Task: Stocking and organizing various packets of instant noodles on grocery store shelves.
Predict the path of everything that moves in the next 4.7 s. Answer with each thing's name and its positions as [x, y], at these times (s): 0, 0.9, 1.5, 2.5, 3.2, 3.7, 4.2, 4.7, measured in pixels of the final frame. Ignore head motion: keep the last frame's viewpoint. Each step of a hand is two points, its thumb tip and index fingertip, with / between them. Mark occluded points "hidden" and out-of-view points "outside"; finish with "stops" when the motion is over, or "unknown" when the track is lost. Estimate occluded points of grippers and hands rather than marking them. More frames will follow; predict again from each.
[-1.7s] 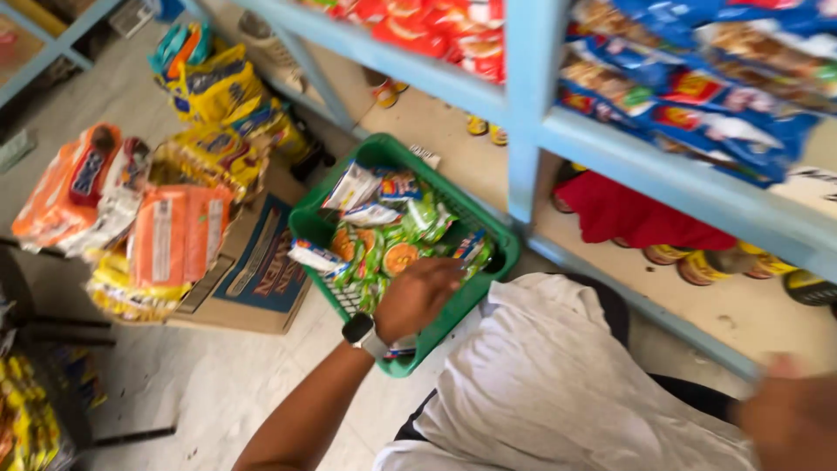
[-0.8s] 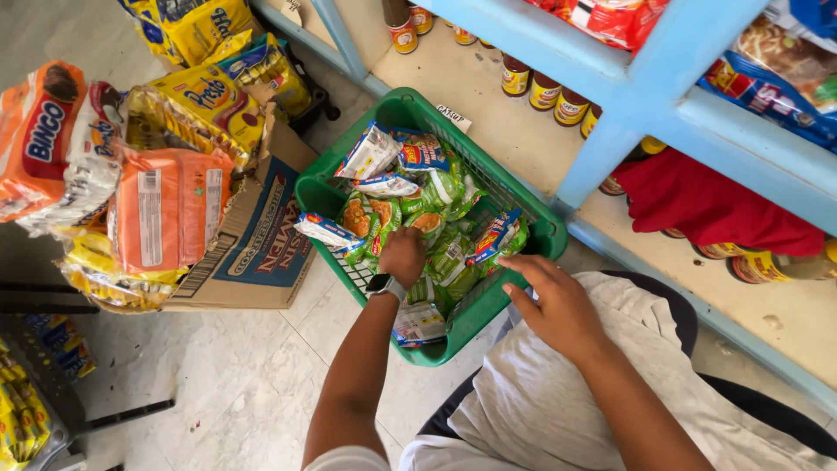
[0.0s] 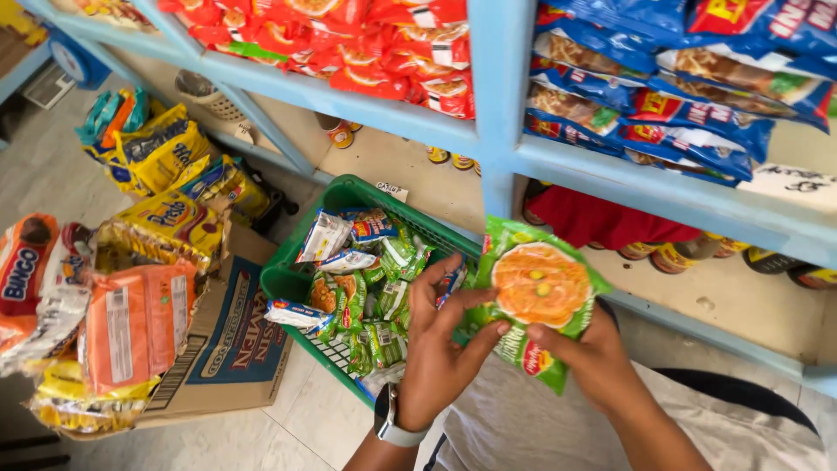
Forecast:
green Pancit Canton noodle packet: [539, 301] [721, 331] outside outside outside outside outside outside
left hand: [504, 324]/[488, 291] [630, 352]/[644, 341] outside outside outside outside outside outside
right hand: [533, 327]/[536, 286] [654, 405]/[778, 323] outside outside outside outside outside outside

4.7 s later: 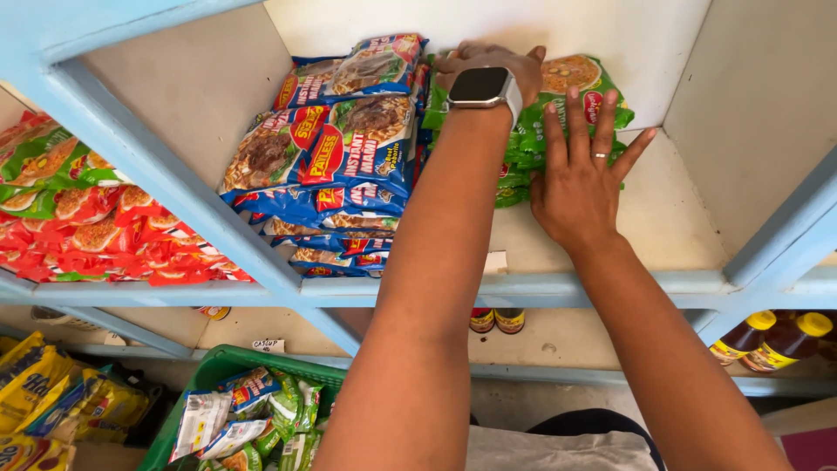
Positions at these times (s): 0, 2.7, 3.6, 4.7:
green Pancit Canton noodle packet: hidden [293, 444] [324, 445] [513, 429]
left hand: [540, 48]/[477, 42] [273, 419]/[267, 410] [263, 467]/[261, 457] [434, 441]/[431, 427]
right hand: [539, 178]/[552, 108] [457, 393]/[465, 365] [343, 470]/[331, 408] [540, 460]/[522, 402]

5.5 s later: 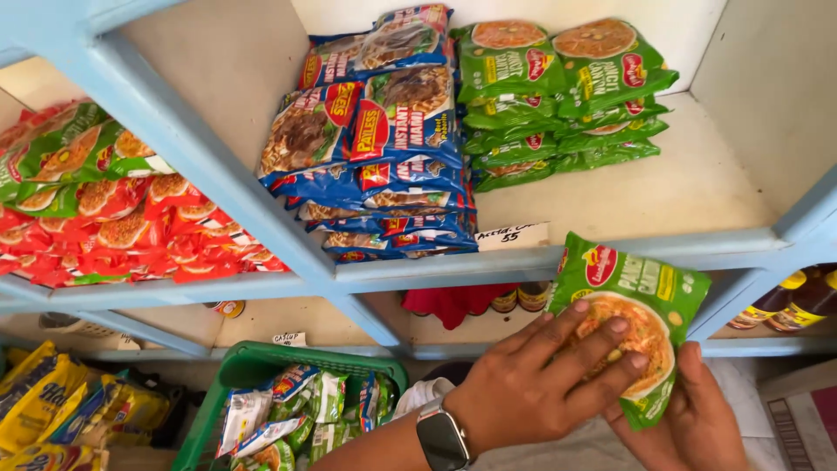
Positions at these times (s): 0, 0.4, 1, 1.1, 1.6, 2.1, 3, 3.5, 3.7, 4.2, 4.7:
green Pancit Canton noodle packet: [625, 324] [628, 169] [616, 98] [616, 87] [612, 57] [599, 42] [608, 48] [603, 47] [607, 39] stops
left hand: [605, 376]/[639, 354] [607, 223]/[662, 184] [612, 151]/[660, 106] [608, 136]/[653, 87] [618, 89]/[638, 39] [607, 74]/[605, 41] [645, 17]/outside [628, 22]/[571, 20] [623, 18]/[564, 9] [626, 23]/[568, 6] [531, 411]/[529, 372]
right hand: [697, 340]/[632, 312] [634, 253]/[624, 184] [586, 147]/[586, 103] [598, 152]/[595, 98] [618, 158]/[611, 106] [641, 143]/[624, 91] [657, 138]/[661, 71] [650, 138]/[640, 90] [651, 135]/[640, 95] [659, 128]/[659, 92] [670, 123]/[704, 67]

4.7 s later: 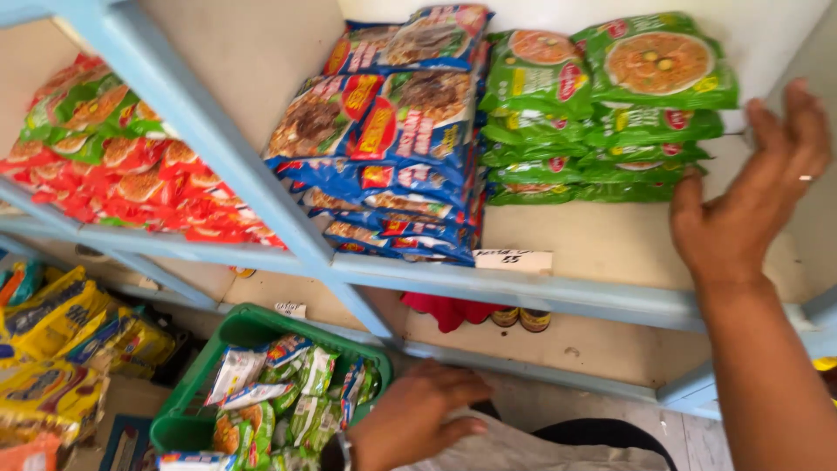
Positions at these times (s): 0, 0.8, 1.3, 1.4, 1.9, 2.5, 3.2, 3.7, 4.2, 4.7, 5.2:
green Pancit Canton noodle packet: [318, 370] [318, 370] [318, 370] [310, 351] [331, 353] [322, 357] [345, 353] [319, 362] [436, 345] [606, 316] [664, 265]
left hand: [481, 433]/[491, 392] [341, 401]/[344, 371] [317, 380]/[315, 363] [320, 362]/[311, 344] [331, 368]/[316, 347] [315, 364]/[299, 360] [332, 370]/[327, 360] [294, 384]/[303, 371] [401, 391]/[398, 360] [549, 350]/[565, 329] [536, 288]/[546, 248]
right hand: [704, 169]/[756, 115] [298, 388]/[275, 367] [331, 386]/[321, 366] [330, 383]/[321, 363] [334, 374]/[326, 357] [339, 370]/[332, 353] [347, 318]/[343, 322] [319, 389]/[314, 357] [448, 364]/[466, 307] [648, 348]/[668, 287] [701, 284]/[717, 232]

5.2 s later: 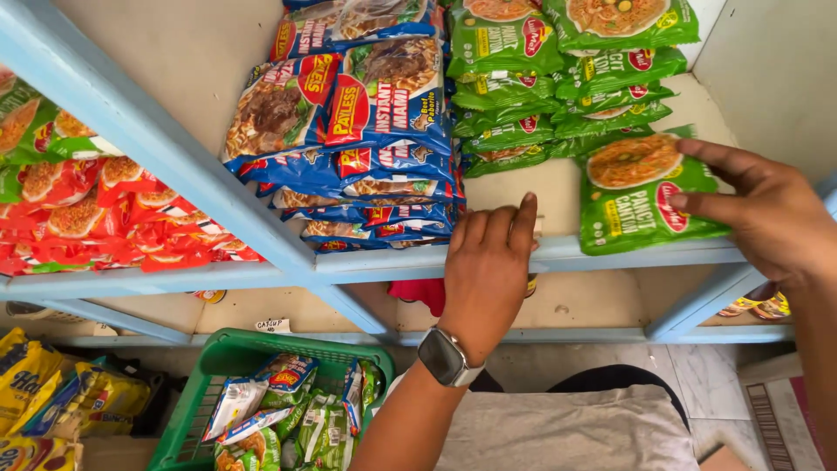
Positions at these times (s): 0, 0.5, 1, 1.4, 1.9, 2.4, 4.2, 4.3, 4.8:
green Pancit Canton noodle packet: [643, 191] [589, 198] [566, 187] [560, 186] [512, 181] [508, 180] hidden hidden hidden
blue and white instant mami packet: [352, 396] [352, 396] [352, 396] [352, 396] [352, 396] [352, 396] [352, 396] [352, 396] [360, 375]
left hand: [529, 243]/[530, 199] [520, 256]/[530, 227] [520, 259]/[530, 226] [522, 265]/[535, 231] [521, 264]/[534, 234] [528, 240]/[536, 206] [365, 429]/[365, 406] [357, 419]/[359, 398] [369, 396]/[349, 384]
right hand: [684, 200]/[686, 145] [616, 237]/[604, 164] [602, 216]/[582, 181] [604, 218]/[587, 197] [537, 212]/[531, 202] [546, 196]/[532, 167] unknown

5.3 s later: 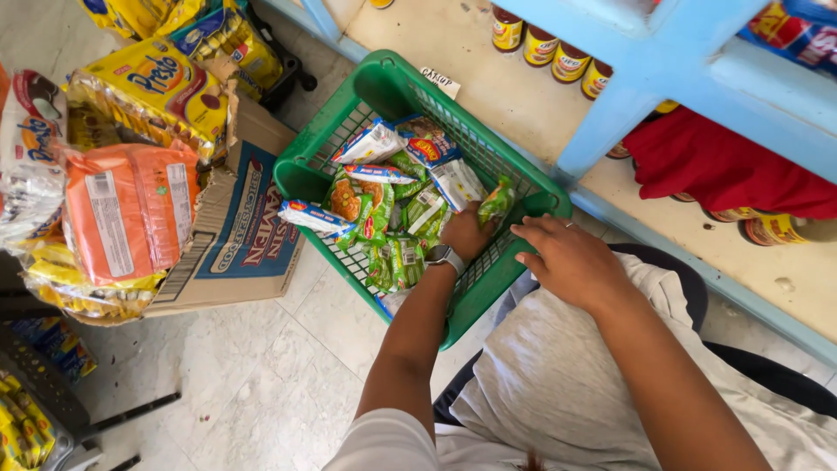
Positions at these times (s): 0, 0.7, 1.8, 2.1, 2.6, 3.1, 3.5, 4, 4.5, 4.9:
green Pancit Canton noodle packet: [496, 204] [525, 204] [624, 233] [733, 282] outside outside outside outside outside outside
left hand: [500, 224]/[482, 200] [533, 234]/[516, 218] [575, 264]/[519, 180] [669, 298]/[642, 235] outside outside outside outside outside outside
right hand: [520, 259]/[514, 229] [528, 244]/[547, 190] [635, 286]/[665, 217] [719, 363]/[752, 300] outside outside outside outside outside outside

